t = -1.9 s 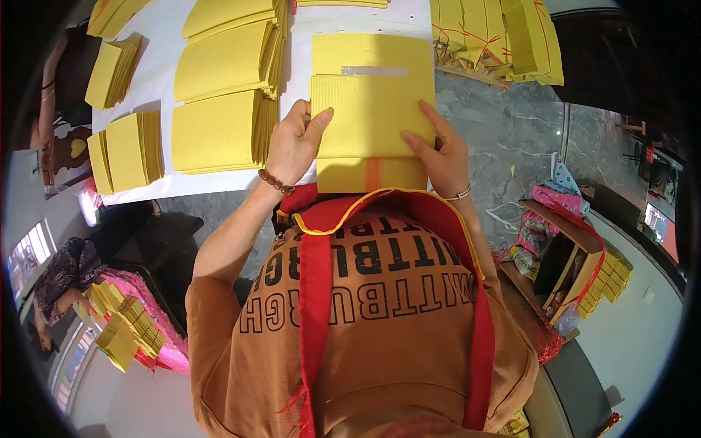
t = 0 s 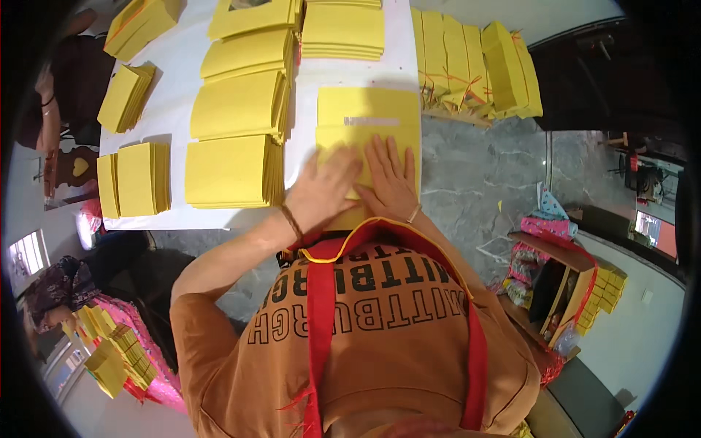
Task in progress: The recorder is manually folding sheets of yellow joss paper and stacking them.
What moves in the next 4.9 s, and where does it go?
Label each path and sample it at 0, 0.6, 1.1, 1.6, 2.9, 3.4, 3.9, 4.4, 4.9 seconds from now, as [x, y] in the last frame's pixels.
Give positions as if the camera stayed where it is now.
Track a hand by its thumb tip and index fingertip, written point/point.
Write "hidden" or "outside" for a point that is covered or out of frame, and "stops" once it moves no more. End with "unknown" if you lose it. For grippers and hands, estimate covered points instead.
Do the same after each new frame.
yellow joss paper sheet: [367, 157] [379, 96] [340, 26] [339, 27] hidden hidden hidden hidden hidden
left hand: [351, 201]/[360, 162] [359, 153]/[379, 120] [364, 189]/[369, 160] [362, 187]/[371, 158] [344, 200]/[343, 198] [342, 196]/[340, 197] [340, 190]/[339, 194] [329, 181]/[338, 160] [330, 206]/[329, 198]
right hand: [356, 186]/[364, 146] [424, 104]/[428, 72] [365, 29]/[369, 17] [364, 31]/[364, 21] [426, 148]/[405, 151] [425, 146]/[407, 142] [424, 156]/[409, 148] [409, 169]/[405, 159] [411, 201]/[409, 192]

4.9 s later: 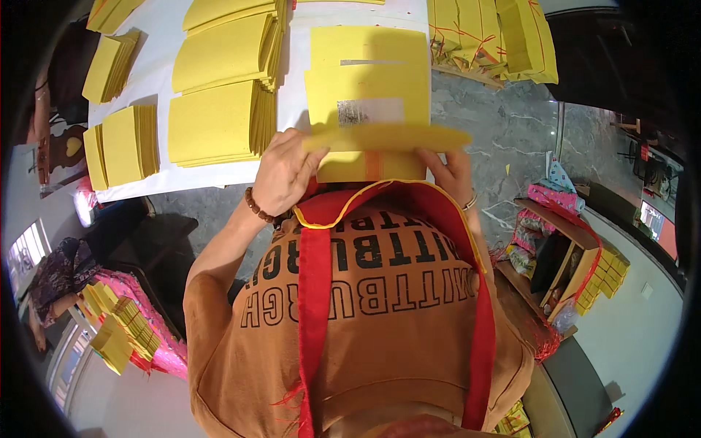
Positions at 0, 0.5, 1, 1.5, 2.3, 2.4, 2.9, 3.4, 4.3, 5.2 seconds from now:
yellow joss paper sheet: [370, 109] [368, 108] [366, 109] [367, 105] [366, 107] [367, 107] [370, 106] [381, 55] outside outside
yellow joss paper sheet: hidden hidden hidden hidden hidden hidden hidden [378, 135] [378, 135] [366, 98]
left hand: [325, 157]/[325, 148] [318, 129]/[307, 144] [319, 128]/[307, 92] [329, 112]/[322, 84] [336, 109]/[345, 75] [353, 127]/[352, 86] [362, 145]/[363, 101] [357, 104]/[382, 73] [369, 129]/[376, 96] [362, 114]/[374, 88]
right hand: [418, 154]/[416, 144] [412, 122]/[422, 97] [411, 116]/[417, 97] [410, 114]/[416, 96] [350, 163]/[343, 126] [351, 162]/[345, 125] [386, 160]/[399, 121] [437, 63]/[441, 30] outside [391, 67]/[378, 51]

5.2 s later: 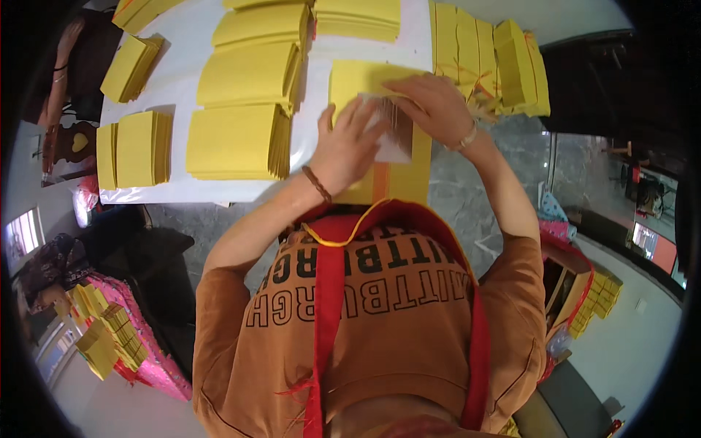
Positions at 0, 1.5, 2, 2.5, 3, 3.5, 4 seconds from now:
left hand: [372, 144]/[385, 121] [345, 167]/[344, 169] [345, 169]/[344, 172] [349, 181]/[358, 162] [332, 169]/[346, 151] [339, 131]/[330, 140] [340, 127]/[331, 131]
right hand: [401, 103]/[390, 87] [439, 140]/[416, 139] [443, 139]/[416, 140] [413, 161]/[414, 145] [425, 172]/[419, 162] [420, 143]/[422, 130] [415, 143]/[421, 126]

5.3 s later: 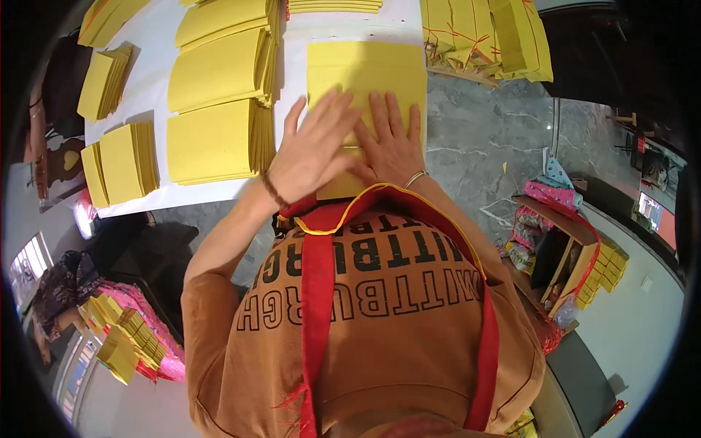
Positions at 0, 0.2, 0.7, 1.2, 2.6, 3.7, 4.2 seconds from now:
yellow joss paper sheet: [367, 107] [366, 103] [371, 88] outside outside hidden hidden
left hand: [344, 147]/[347, 102] [341, 168]/[344, 123] [344, 135]/[361, 103] [351, 129]/[359, 98] [349, 132]/[357, 108] [333, 165]/[332, 161] [330, 159]/[331, 160]
right hand: [341, 161]/[350, 113] [354, 153]/[360, 107] [437, 103]/[437, 80] outside outside [432, 124]/[406, 120] [436, 123]/[408, 118]

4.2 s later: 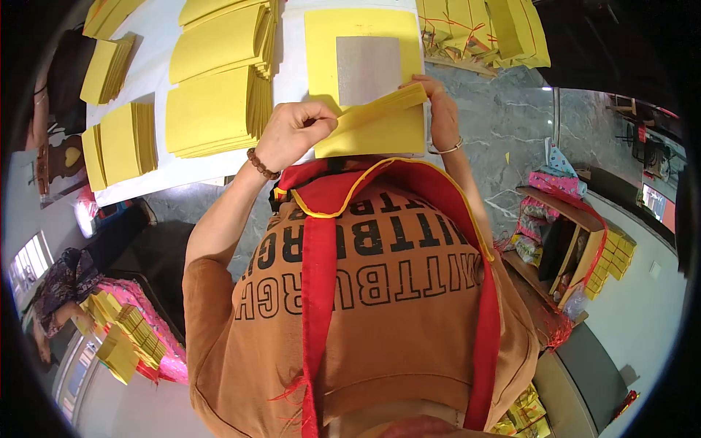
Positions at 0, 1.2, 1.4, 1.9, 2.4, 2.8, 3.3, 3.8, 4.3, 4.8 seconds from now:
yellow joss paper sheet: [367, 70] [370, 93] [365, 88] [362, 86] [366, 82] [364, 88] [363, 87] [364, 88] [373, 70] outside
left hand: [330, 122]/[332, 125] [317, 116]/[315, 110] [319, 93]/[316, 102] [318, 89]/[309, 102] [345, 81]/[341, 54] [378, 103]/[381, 66] [338, 80]/[342, 52] [350, 130]/[346, 81] [341, 101]/[360, 65] [330, 96]/[340, 61]
right hand: [435, 89]/[408, 88] [414, 120]/[412, 113] [411, 98]/[412, 87] [400, 93]/[407, 75] [399, 92]/[406, 76] [397, 95]/[409, 74] [340, 119]/[353, 73] [392, 105]/[397, 73] [427, 80]/[432, 53] outside

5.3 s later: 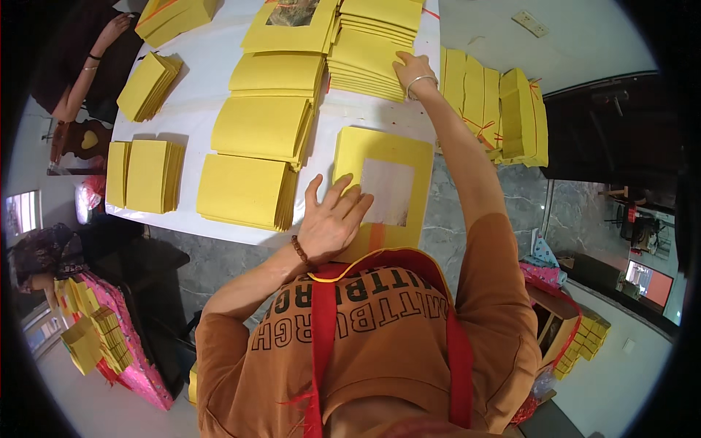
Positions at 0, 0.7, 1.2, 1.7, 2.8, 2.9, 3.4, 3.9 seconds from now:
yellow joss paper sheet: [382, 193] [382, 193] [382, 192] [382, 188] [384, 187] [385, 189] [380, 209] [381, 195]
left hand: [357, 215]/[367, 197] [345, 244]/[358, 229] [356, 242]/[353, 232] [352, 226]/[350, 228] [349, 242]/[361, 219] [339, 223]/[355, 206] [347, 242]/[347, 225] [348, 192]/[334, 197]
right hand: [394, 63]/[400, 51] [406, 229]/[401, 219] [439, 225]/[405, 213] [438, 220]/[408, 210] [407, 224]/[408, 212] [409, 225]/[411, 213] [400, 257]/[399, 243] [407, 211]/[419, 190]

